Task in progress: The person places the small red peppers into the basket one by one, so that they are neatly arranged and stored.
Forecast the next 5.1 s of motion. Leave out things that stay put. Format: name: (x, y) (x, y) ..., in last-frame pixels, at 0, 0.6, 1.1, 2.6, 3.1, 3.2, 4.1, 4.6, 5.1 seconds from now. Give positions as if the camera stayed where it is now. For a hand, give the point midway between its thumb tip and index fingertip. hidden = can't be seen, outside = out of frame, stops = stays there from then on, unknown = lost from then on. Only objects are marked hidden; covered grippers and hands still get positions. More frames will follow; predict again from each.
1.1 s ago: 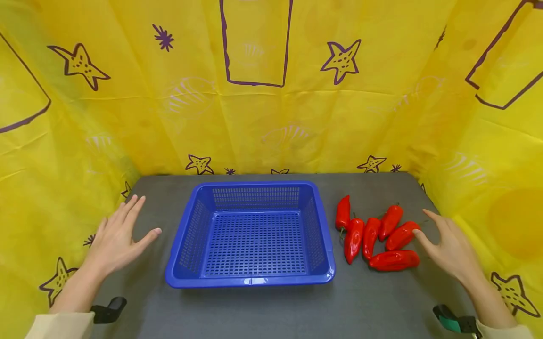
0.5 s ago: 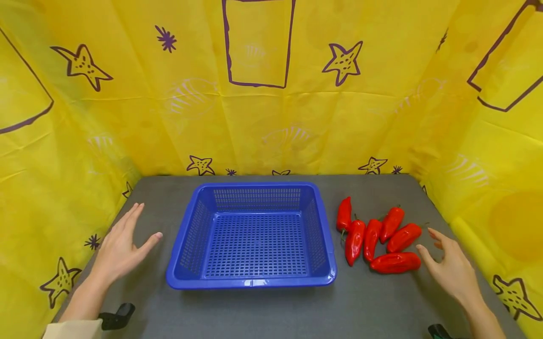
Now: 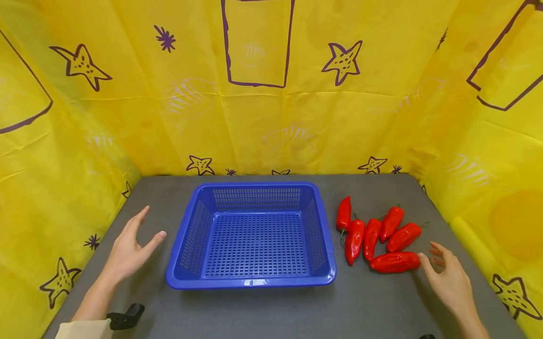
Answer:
left hand: (150, 220) (163, 221) (172, 222) (181, 222) stops
right hand: (425, 251) (427, 260) (419, 260) (406, 252) (403, 252) (404, 253) (413, 253) stops

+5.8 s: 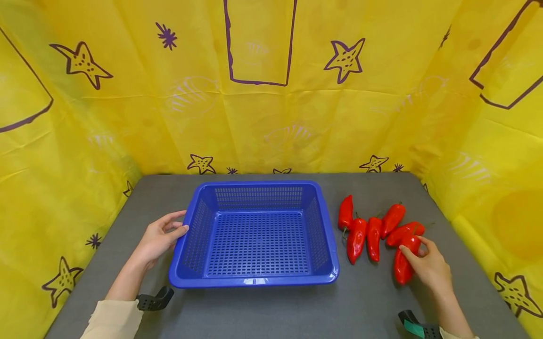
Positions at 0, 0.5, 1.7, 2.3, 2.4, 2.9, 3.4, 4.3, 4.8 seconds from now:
small red pepper: (405, 260) (396, 247) (365, 209) (338, 199) (332, 198) (312, 199) (294, 207) (268, 211) (260, 214)
right hand: (412, 244) (402, 233) (367, 192) (337, 181) (331, 180) (309, 182) (289, 191) (263, 195) (255, 198)

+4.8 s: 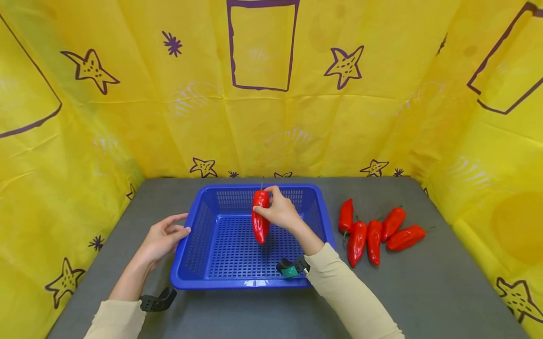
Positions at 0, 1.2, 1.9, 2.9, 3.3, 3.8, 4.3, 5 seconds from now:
small red pepper: (260, 217) (234, 225) (229, 232) (218, 242) stops
right hand: (256, 201) (227, 212) (224, 220) (216, 229) (213, 229) (212, 230) (217, 222) (227, 205)

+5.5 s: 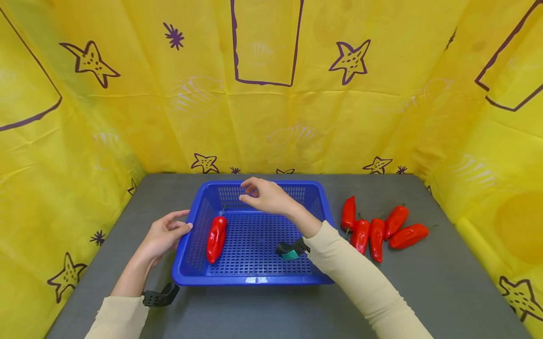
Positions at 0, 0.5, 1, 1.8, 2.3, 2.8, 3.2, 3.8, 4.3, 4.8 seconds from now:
right hand: (236, 194) (256, 188) (287, 189) (342, 194) (379, 202) (406, 214) (422, 221) (430, 231) (429, 232) (423, 231)

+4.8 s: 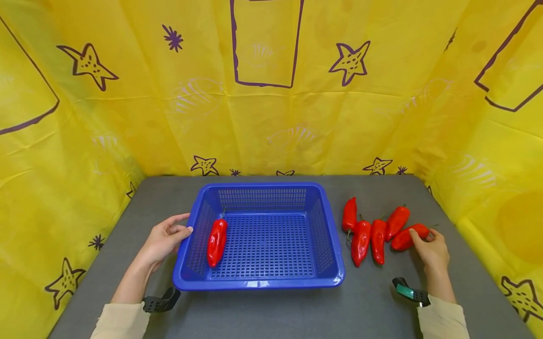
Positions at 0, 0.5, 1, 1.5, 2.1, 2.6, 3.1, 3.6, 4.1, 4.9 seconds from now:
small red pepper: (410, 236) (409, 237) (410, 236) (409, 236) (408, 228) (399, 216) (385, 205) (365, 194) (344, 189) (311, 194)
right hand: (425, 232) (423, 232) (423, 229) (420, 228) (419, 218) (407, 204) (392, 189) (368, 179) (344, 174) (309, 178)

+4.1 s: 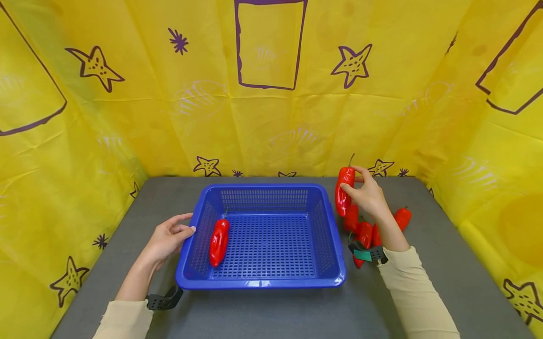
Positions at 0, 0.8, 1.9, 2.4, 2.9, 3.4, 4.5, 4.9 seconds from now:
small red pepper: (344, 190) (312, 195) (274, 207) (263, 211) (251, 219) (243, 229) (237, 239) (237, 241)
right hand: (345, 176) (310, 179) (270, 192) (258, 197) (246, 206) (237, 217) (234, 228) (233, 230)

